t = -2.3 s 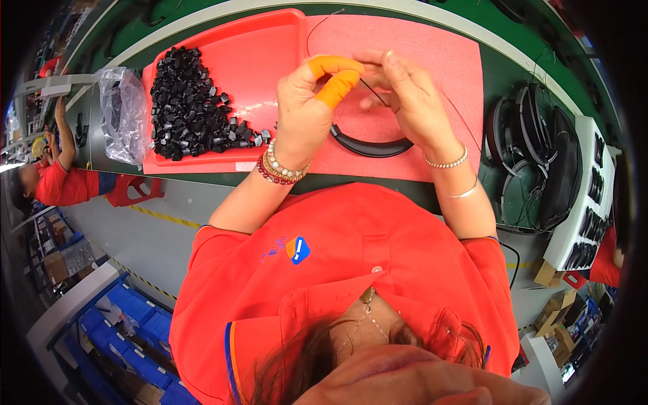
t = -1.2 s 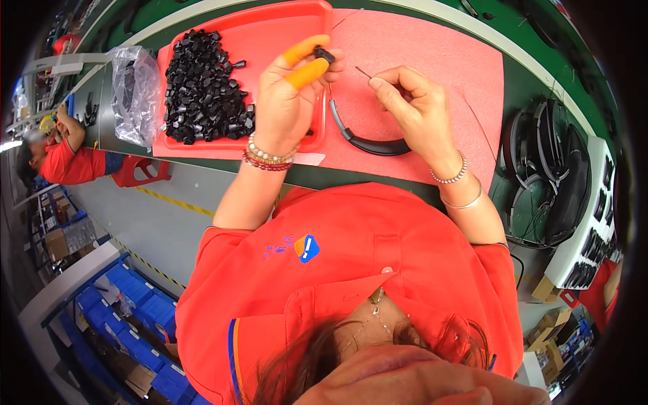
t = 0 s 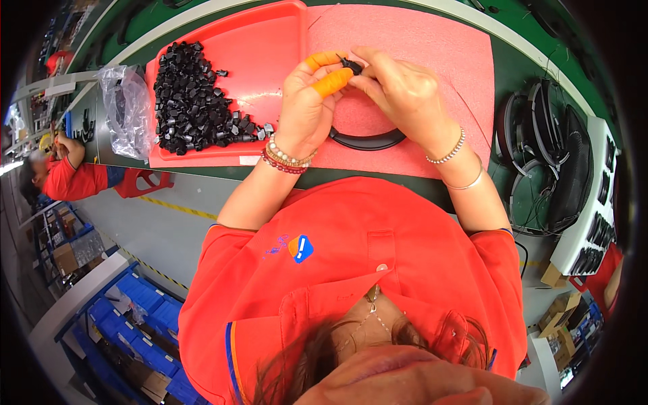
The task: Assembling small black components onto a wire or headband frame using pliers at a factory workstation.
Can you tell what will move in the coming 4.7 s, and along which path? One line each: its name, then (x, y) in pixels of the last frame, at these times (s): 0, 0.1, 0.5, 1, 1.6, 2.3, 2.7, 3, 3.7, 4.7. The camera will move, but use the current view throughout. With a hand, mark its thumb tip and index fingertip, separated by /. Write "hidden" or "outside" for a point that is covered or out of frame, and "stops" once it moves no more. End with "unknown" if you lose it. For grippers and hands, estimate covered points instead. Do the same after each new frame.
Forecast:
black headband with wires: (367, 143) (366, 143) (370, 146) (363, 145) (362, 147) (461, 140) (488, 132) (471, 136) (479, 135) (480, 133)
small black plastic hinge piece: (351, 67) (354, 70) (388, 61) (423, 34) (422, 41) (449, 36) stops
left hand: (337, 72)/(341, 57) (336, 70)/(341, 60) (338, 51)/(342, 49) (373, 12)/(379, 1) (359, 12)/(372, 7) (278, 71)/(283, 49) (307, 66)/(308, 48) (332, 61)/(337, 47) (334, 65)/(330, 63) (312, 67)/(324, 48)
right hand: (357, 82)/(365, 70) (359, 81)/(365, 71) (392, 95)/(405, 75) (419, 32)/(435, 28) (413, 43)/(419, 36) (415, 63)/(426, 54) (375, 31)/(383, 36) (355, 72)/(363, 70) (351, 64)/(347, 61) (364, 76)/(370, 78)

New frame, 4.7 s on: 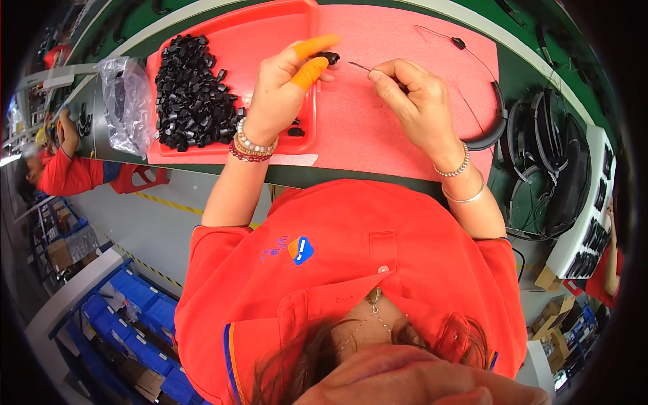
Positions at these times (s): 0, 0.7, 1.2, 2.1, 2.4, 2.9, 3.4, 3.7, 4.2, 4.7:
black headband with wires: (487, 140) (490, 141) (492, 141) (491, 126) (493, 123) outside hidden hidden hidden hidden
black headband with wires: hidden hidden hidden (539, 26) (534, 20) (478, 10) (371, 130) (379, 151) (385, 147) (380, 145)
small black plastic hinge piece: (328, 59) (362, 74) (372, 71) (425, 68) hidden hidden hidden hidden hidden hidden
left hand: (323, 65)/(335, 47) (355, 79)/(362, 46) (365, 76)/(363, 42) outside (532, 32)/(542, 29) (466, 3)/(483, 1) (397, 147)/(409, 130) (397, 75)/(410, 61) (398, 79)/(405, 64) (390, 76)/(394, 73)
right hand: (375, 78)/(380, 79) (384, 88)/(384, 100) (382, 89)/(393, 77) (441, 108)/(456, 93) (456, 133)/(455, 121) (516, 2)/(508, 13) (428, 76)/(419, 88) (401, 99)/(404, 98) (418, 89)/(421, 87) (420, 69)/(407, 77)

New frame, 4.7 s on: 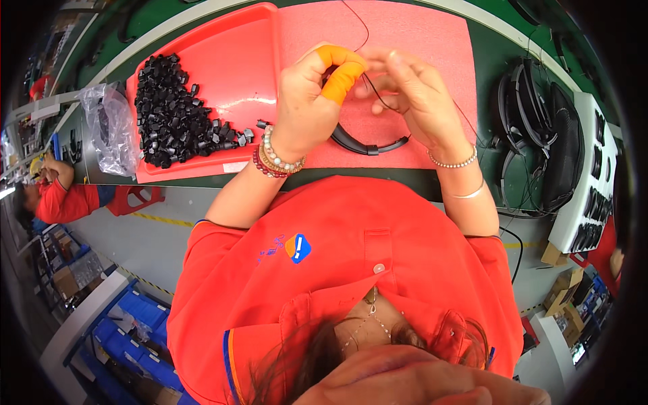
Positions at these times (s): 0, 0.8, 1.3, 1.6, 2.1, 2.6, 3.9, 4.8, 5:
black headband with wires: (345, 140) (328, 129) (335, 133) (335, 133) (336, 131) (336, 131) (304, 130) (310, 125) (311, 126)
small black plastic hinge piece: hidden hidden (331, 79) (336, 80) (393, 83) (396, 74) stops
small black plastic hinge piece: hidden hidden hidden hidden hidden hidden hidden (268, 54) (284, 57)
left hand: (353, 68)/(358, 65) (246, 74)/(250, 57) (318, 82)/(321, 64) (328, 83)/(330, 55) (321, 66)/(315, 50) (321, 88)/(315, 65) (255, 69)/(249, 49) (253, 63)/(254, 41) (272, 66)/(269, 46)
right hand: (382, 56)/(372, 67) (353, 83)/(355, 87) (350, 91)/(356, 90) (347, 96)/(358, 89) (384, 92)/(395, 76) outside (288, 61)/(292, 62) (296, 65)/(302, 63) (296, 67)/(302, 66)

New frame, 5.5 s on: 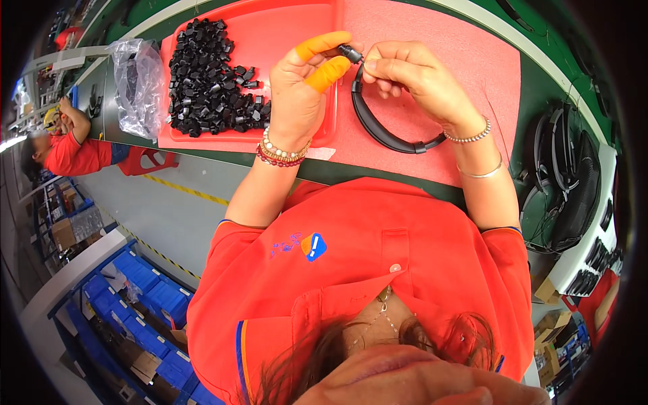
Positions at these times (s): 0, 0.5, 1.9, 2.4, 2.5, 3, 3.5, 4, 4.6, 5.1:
black headband with wires: (377, 130) (370, 128) (376, 131) (369, 128) (387, 147) hidden hidden hidden hidden hidden
black headband with wires: hidden hidden (537, 32) (537, 32) (537, 34) outside (401, 156) (409, 162) (407, 165) (399, 157)
small black plastic hinge piece: (350, 53) (347, 56) (354, 63) (430, 49) hidden hidden hidden hidden hidden hidden
left hand: (343, 63)/(344, 36) (334, 55)/(330, 25) (336, 51)/(337, 47) (523, 19)/(533, 6) (531, 31)/(538, 23) outside (419, 165)/(432, 148) (444, 74)/(458, 64) (412, 63)/(415, 56) (304, 113)/(305, 98)
right hand: (370, 63)/(369, 82) (363, 66)/(362, 75) (358, 73)/(362, 55) (386, 165)/(401, 150) (392, 167)/(401, 159) (541, 27)/(548, 32) (471, 45)/(452, 55) (448, 82)/(438, 87) (425, 87)/(422, 73) (416, 96)/(417, 85)

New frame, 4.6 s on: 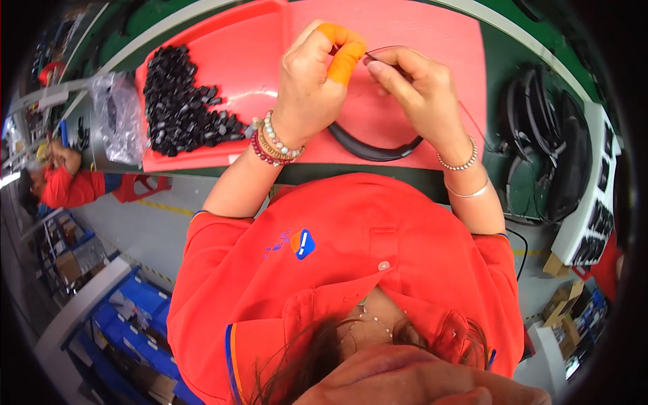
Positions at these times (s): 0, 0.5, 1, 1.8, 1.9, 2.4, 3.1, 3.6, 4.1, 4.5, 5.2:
black headband with wires: (369, 153) (361, 147) (358, 146) (359, 144) stops
small black plastic hinge piece: hidden (272, 113) (322, 70) (342, 78) (346, 79) (348, 76) (353, 76) (356, 79) (353, 82) (357, 83) (409, 84)
left hand: (357, 51)/(358, 44) (269, 119)/(267, 104) (314, 74)/(320, 53) (337, 83)/(340, 62) (340, 86)/(342, 62) (341, 84)/(343, 59) (344, 84)/(348, 62) (348, 87)/(352, 63) (345, 88)/(346, 59) (349, 89)/(347, 55) (335, 38)/(337, 33)
right hand: (373, 72)/(371, 59) (368, 83)/(368, 72) (359, 84)/(358, 86) (359, 93)/(366, 86) (359, 93)/(367, 87) (367, 86)/(369, 73) (367, 84)/(369, 64) (373, 86)/(375, 74) (372, 86)/(372, 65) (368, 85)/(371, 68) (401, 90)/(407, 85)

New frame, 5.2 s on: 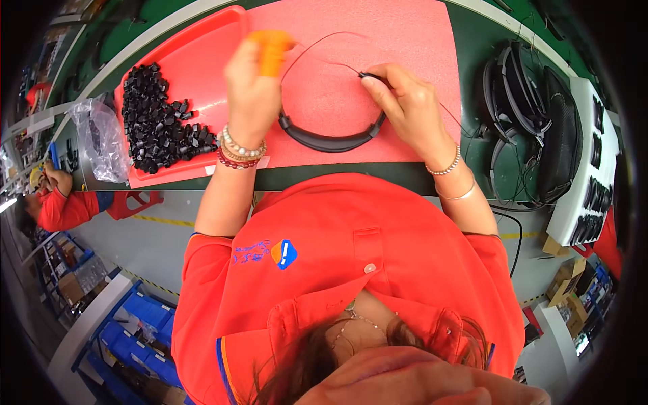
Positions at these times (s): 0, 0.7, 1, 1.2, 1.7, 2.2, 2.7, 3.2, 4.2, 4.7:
black headband with wires: (329, 144) (336, 143) (328, 144) (329, 145) (327, 143) (321, 143) (314, 142) (314, 140) stops
small black plastic hinge piece: hidden hidden hidden hidden hidden hidden hidden (204, 72) (244, 72) (257, 76)
left hand: (286, 42)/(289, 36) (324, 44)/(318, 37) (290, 41)/(299, 20) (277, 47)/(284, 29) (284, 53)/(289, 36) (267, 55)/(262, 53) (235, 77)/(223, 67) (202, 80)/(198, 62) (227, 73)/(230, 63) (236, 69)/(242, 59)
right hand: (362, 85)/(368, 79) (326, 21)/(325, 26) (305, 43)/(306, 51) (305, 47)/(306, 54) (301, 58)/(308, 63) (294, 48)/(294, 36) (259, 78)/(261, 82) (269, 71)/(275, 69) (272, 75)/(282, 75) (278, 80)/(280, 81)

